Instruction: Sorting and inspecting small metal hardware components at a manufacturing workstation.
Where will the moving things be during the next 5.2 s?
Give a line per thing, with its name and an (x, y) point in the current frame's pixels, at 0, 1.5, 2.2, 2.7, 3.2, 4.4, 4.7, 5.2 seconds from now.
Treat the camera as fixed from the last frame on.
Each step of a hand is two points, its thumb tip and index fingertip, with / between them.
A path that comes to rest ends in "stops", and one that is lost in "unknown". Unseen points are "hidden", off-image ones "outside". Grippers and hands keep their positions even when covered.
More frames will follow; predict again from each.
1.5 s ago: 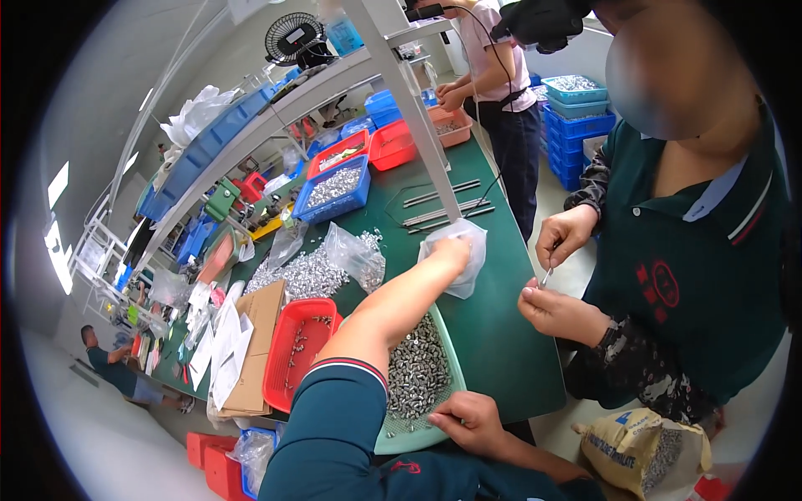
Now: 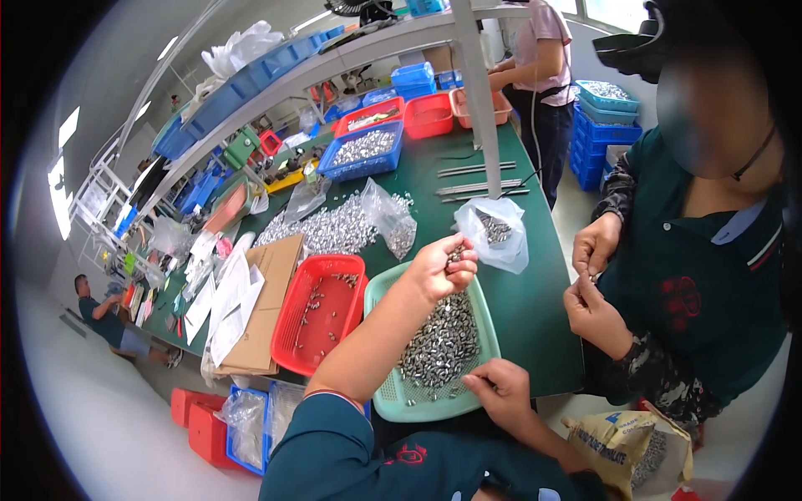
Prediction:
handful of small metal parts: (456, 254) (395, 388) (394, 382) (398, 384) (400, 385) (403, 374) (405, 385) (401, 381)
thin metal gauge pin: hidden (414, 362) (412, 361) (410, 360) (424, 360) (409, 365) (418, 362) (433, 357)
left hand: (462, 236)/(466, 245) (403, 354)/(404, 384) (396, 353)/(407, 376) (396, 350)/(409, 382) (395, 347)/(417, 380) (400, 352)/(411, 363) (409, 357)/(416, 374) (404, 360)/(422, 364)
right hand: (467, 380)/(474, 380) (418, 363)/(424, 363) (436, 348)/(443, 350) (419, 359)/(424, 361) (427, 351)/(430, 359) (420, 359)/(429, 361) (419, 364)/(427, 364) (442, 349)/(451, 351)

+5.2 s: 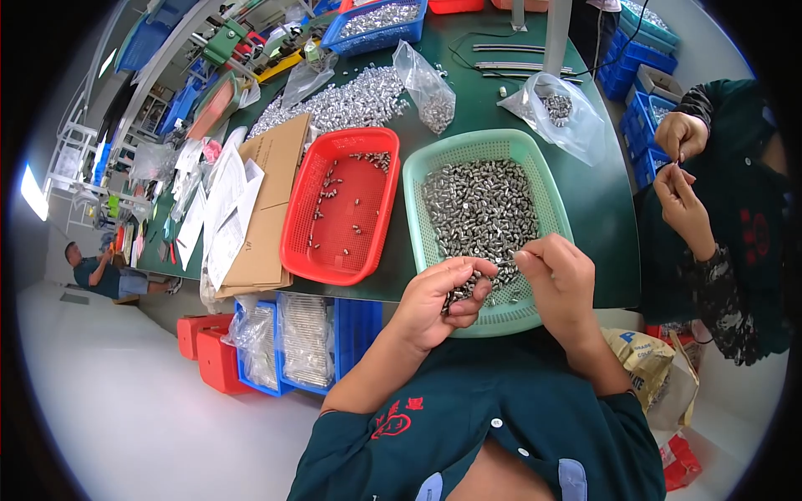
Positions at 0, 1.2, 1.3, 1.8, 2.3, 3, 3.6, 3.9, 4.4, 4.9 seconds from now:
thin metal gauge pin: (508, 262) (492, 264) (496, 262) (490, 272) (494, 268) (501, 263) (502, 264) (503, 264) (503, 265) (488, 270)
left hand: (465, 263)/(487, 269) (473, 265)/(497, 255) (467, 261)/(493, 255) (469, 263)/(484, 266) (474, 258)/(486, 265) (463, 258)/(479, 261) (467, 255)/(476, 271) (456, 242)/(489, 262) (467, 260)/(491, 264) (453, 249)/(488, 274)
right hand: (520, 252)/(530, 255) (504, 259)/(504, 271) (514, 251)/(513, 264) (502, 272)/(513, 273) (492, 269)/(500, 273) (514, 261)/(524, 264) (493, 275)/(503, 276) (514, 248)/(512, 256) (512, 266)/(519, 266) (502, 269)/(509, 267)

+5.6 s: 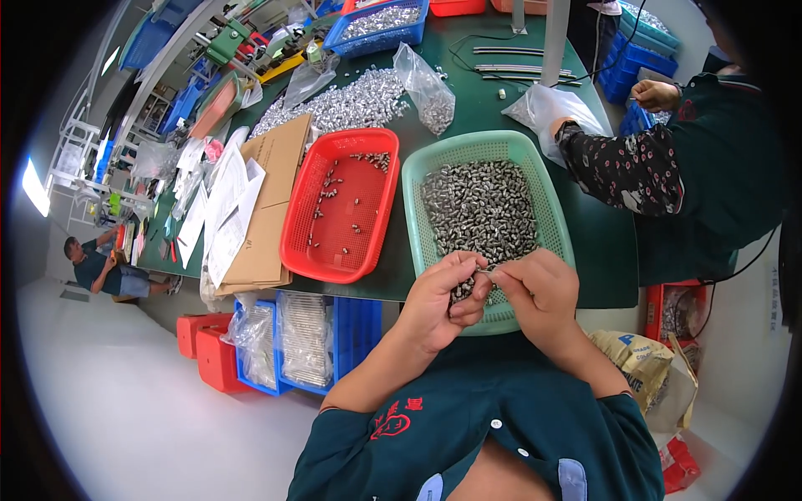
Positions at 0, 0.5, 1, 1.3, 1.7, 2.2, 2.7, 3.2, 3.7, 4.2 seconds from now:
thin metal gauge pin: (485, 272) (489, 271) (497, 268) (504, 262) (513, 256) (499, 249) (496, 261) (509, 250) (489, 258) hidden
left hand: (469, 262)/(480, 263) (474, 261)/(484, 263) (478, 258)/(489, 264) (478, 251)/(499, 258) (470, 256)/(486, 257) (471, 251)/(490, 267) (477, 248)/(500, 274) (471, 259)/(486, 252) (471, 259)/(475, 259) (463, 255)/(478, 253)
right hand: (500, 276)/(506, 272) (500, 275)/(509, 272) (509, 268)/(501, 270) (524, 252)/(519, 259) (526, 253)/(530, 253) (512, 246)/(513, 248) (512, 249)/(508, 256) (521, 248)/(524, 252) (500, 259)/(504, 259) (518, 242)/(523, 250)

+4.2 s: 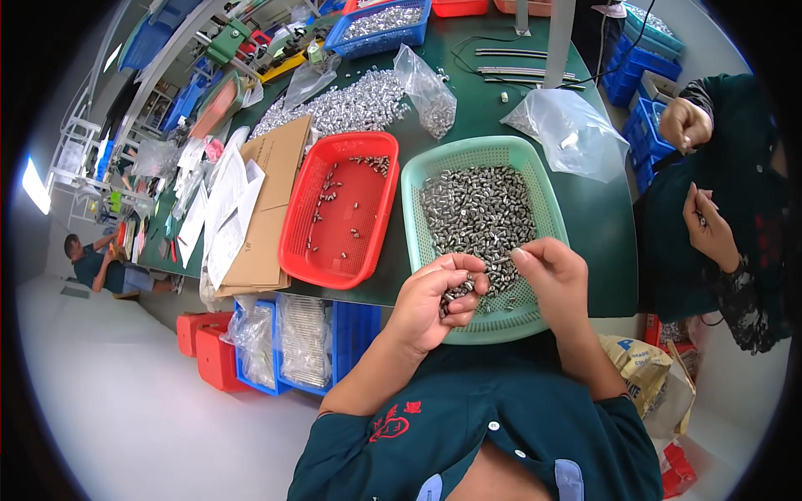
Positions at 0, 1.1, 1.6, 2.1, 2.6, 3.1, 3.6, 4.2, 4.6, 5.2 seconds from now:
left hand: (461, 265)/(477, 263) (469, 267)/(491, 263) (461, 252)/(484, 264) (464, 264)/(479, 266) (471, 264)/(472, 279) (447, 255)/(468, 257) (461, 262)/(473, 267) (469, 264)/(476, 278) (457, 261)/(469, 274) (465, 260)/(475, 276)
right hand: (518, 252)/(522, 261) (503, 280)/(509, 276) (508, 262)/(503, 272) (510, 268)/(515, 268) (495, 281)/(501, 278) (517, 253)/(527, 258) (505, 268)/(508, 273) (487, 285)/(491, 287) (514, 260)/(520, 265) (494, 281)/(502, 281)

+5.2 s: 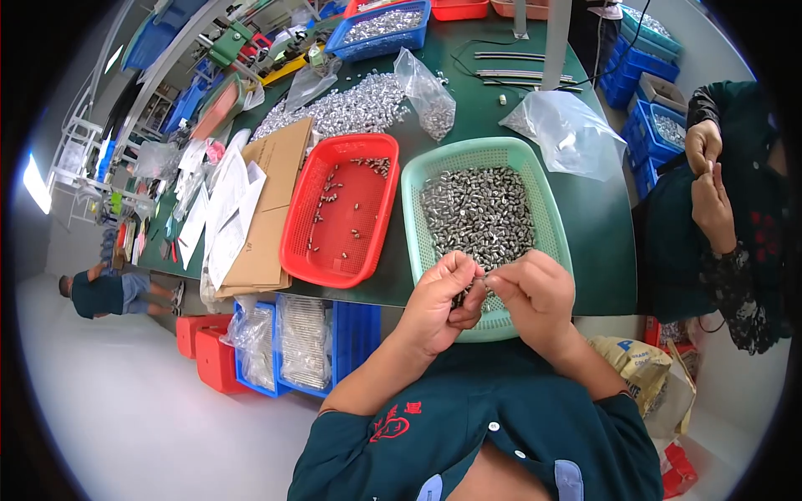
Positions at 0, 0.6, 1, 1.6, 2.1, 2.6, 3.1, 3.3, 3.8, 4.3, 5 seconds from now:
thin metal gauge pin: (482, 279) (491, 272) (490, 272) (505, 267) (484, 276) (494, 270) (504, 265) (490, 271) (489, 282) (494, 269) (487, 280)
left hand: (466, 258)/(475, 273) (470, 266)/(477, 265) (475, 266)/(485, 270) (459, 263)/(478, 260) (462, 258)/(474, 272) (471, 256)/(478, 275) (462, 256)/(483, 263) (467, 261)/(488, 267) (478, 264)/(499, 263) (480, 258)/(506, 256) (453, 261)/(467, 274)
right hand: (494, 278)/(502, 278) (504, 269)/(510, 271) (501, 268)/(499, 275) (520, 259)/(529, 263) (497, 277)/(502, 277) (488, 275)/(488, 283) (517, 262)/(527, 264) (502, 270)/(511, 272) (500, 280)/(507, 280) (499, 271)/(499, 279) (497, 283)/(504, 282)

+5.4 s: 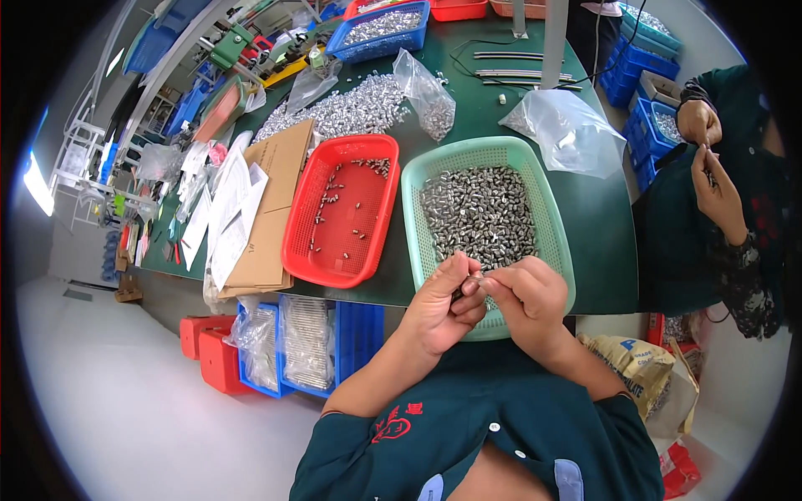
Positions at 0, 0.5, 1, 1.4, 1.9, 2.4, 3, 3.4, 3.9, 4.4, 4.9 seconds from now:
thin metal gauge pin: (479, 279) (489, 273) (504, 263) (511, 259) (491, 277) (492, 266) (490, 272) (488, 272) (502, 263) (486, 279) (494, 270)
left hand: (454, 254)/(472, 267) (476, 267)/(481, 271) (446, 246)/(479, 255) (463, 264)/(480, 258) (464, 266)/(464, 275) (466, 263)/(481, 275) (459, 265)/(472, 269) (463, 266)/(478, 266) (458, 259)/(481, 258) (460, 260)/(467, 273) (469, 265)/(476, 272)
right hand: (488, 283)/(497, 280) (498, 273)/(507, 275) (513, 254)/(512, 268) (521, 256)/(530, 258) (501, 273)/(508, 274) (503, 264)/(504, 272) (503, 271)/(510, 271) (502, 270)/(508, 270) (515, 257)/(522, 262) (496, 279)/(503, 277) (493, 271)/(497, 274)

